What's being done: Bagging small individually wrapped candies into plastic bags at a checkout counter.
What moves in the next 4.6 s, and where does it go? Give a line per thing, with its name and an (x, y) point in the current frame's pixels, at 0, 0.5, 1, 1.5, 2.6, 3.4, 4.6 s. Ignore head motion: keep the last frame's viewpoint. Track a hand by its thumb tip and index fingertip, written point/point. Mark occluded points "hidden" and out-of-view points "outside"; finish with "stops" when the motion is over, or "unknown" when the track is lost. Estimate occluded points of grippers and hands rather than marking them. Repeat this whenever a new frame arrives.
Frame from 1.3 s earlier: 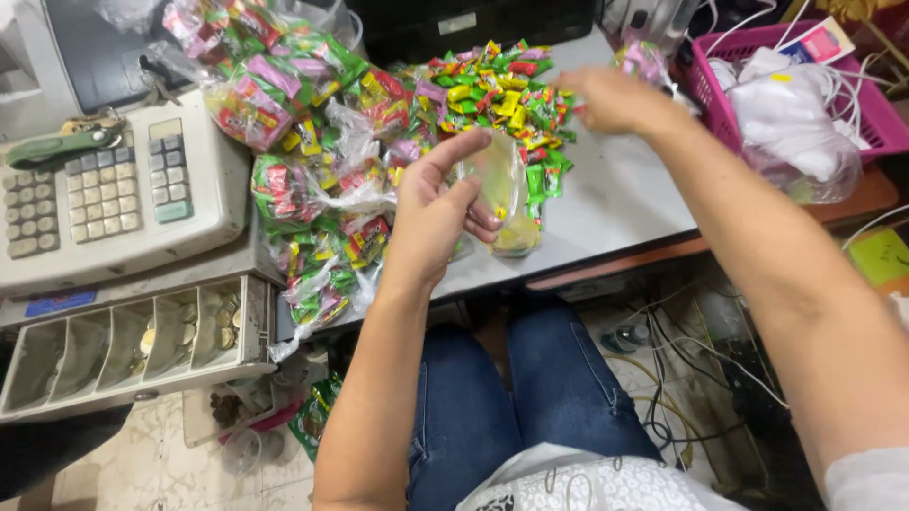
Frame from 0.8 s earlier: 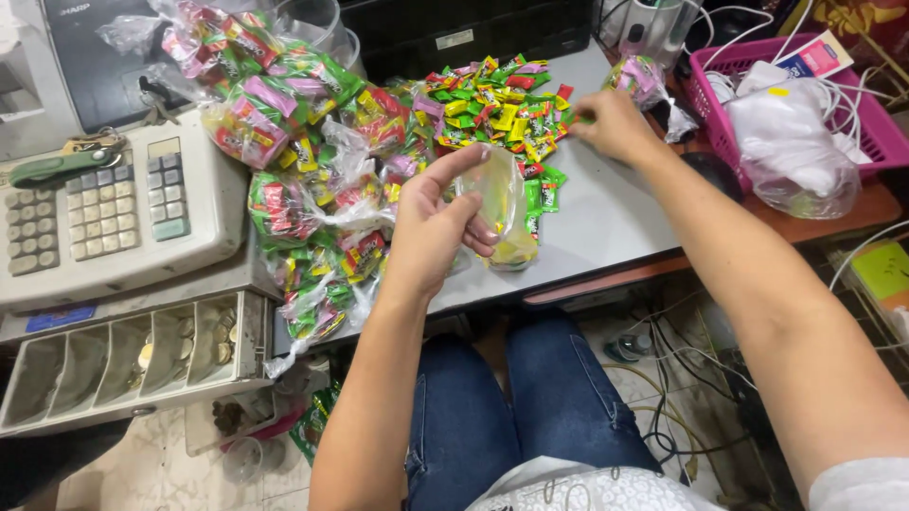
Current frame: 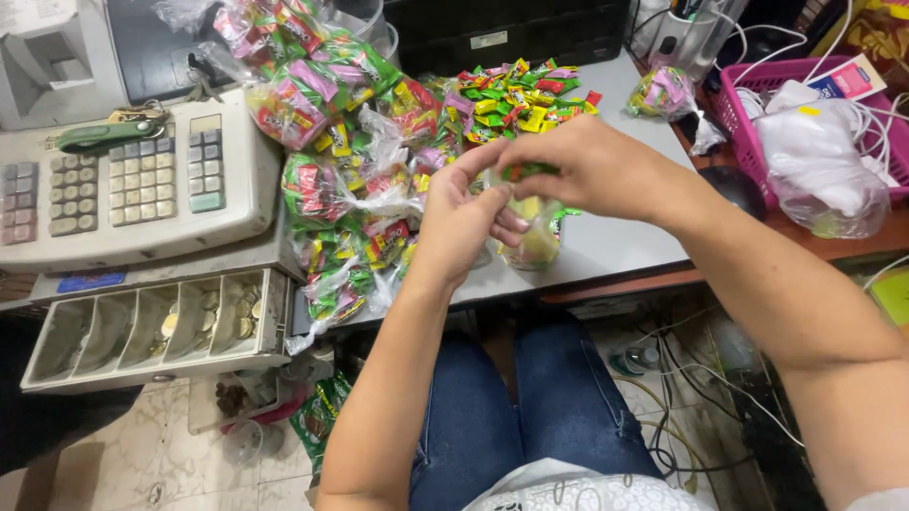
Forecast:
clear plastic bag being filled: (525, 224) (527, 200) (530, 208) (533, 221) (529, 204) (532, 217) (523, 204)
yellow and red wrapped candy: hidden hidden (602, 114) (524, 204) hidden hidden hidden
green wrapped candies: hidden hidden hidden hidden (596, 73) (536, 256) hidden
left hand: (514, 185)/(512, 142) (501, 191)/(509, 140) (502, 196)/(510, 147) (508, 194)/(510, 142) (510, 192)/(514, 147) (505, 206)/(521, 153) (507, 186)/(513, 148)
right hand: (516, 191)/(510, 177) (560, 143)/(559, 91) (603, 109)/(609, 103) (521, 178)/(506, 167) (602, 97)/(601, 69) (537, 177)/(504, 159) (552, 104)/(557, 82)

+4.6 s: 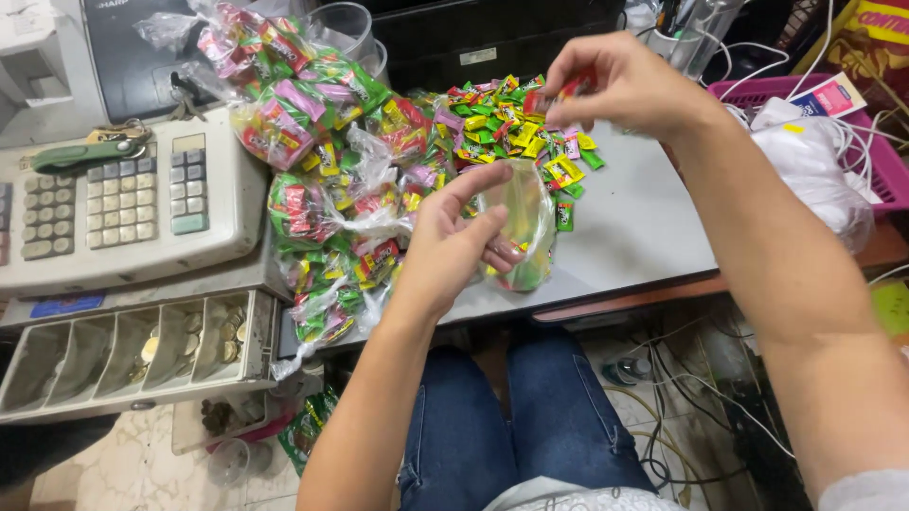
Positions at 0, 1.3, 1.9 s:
red wrapped candy: (554, 95) (507, 236) hidden
left hand: (503, 208)/(509, 168) (489, 178)/(510, 168) (461, 166)/(501, 173)
right hand: (547, 123)/(551, 100) (572, 107)/(579, 85) (535, 135)/(521, 116)

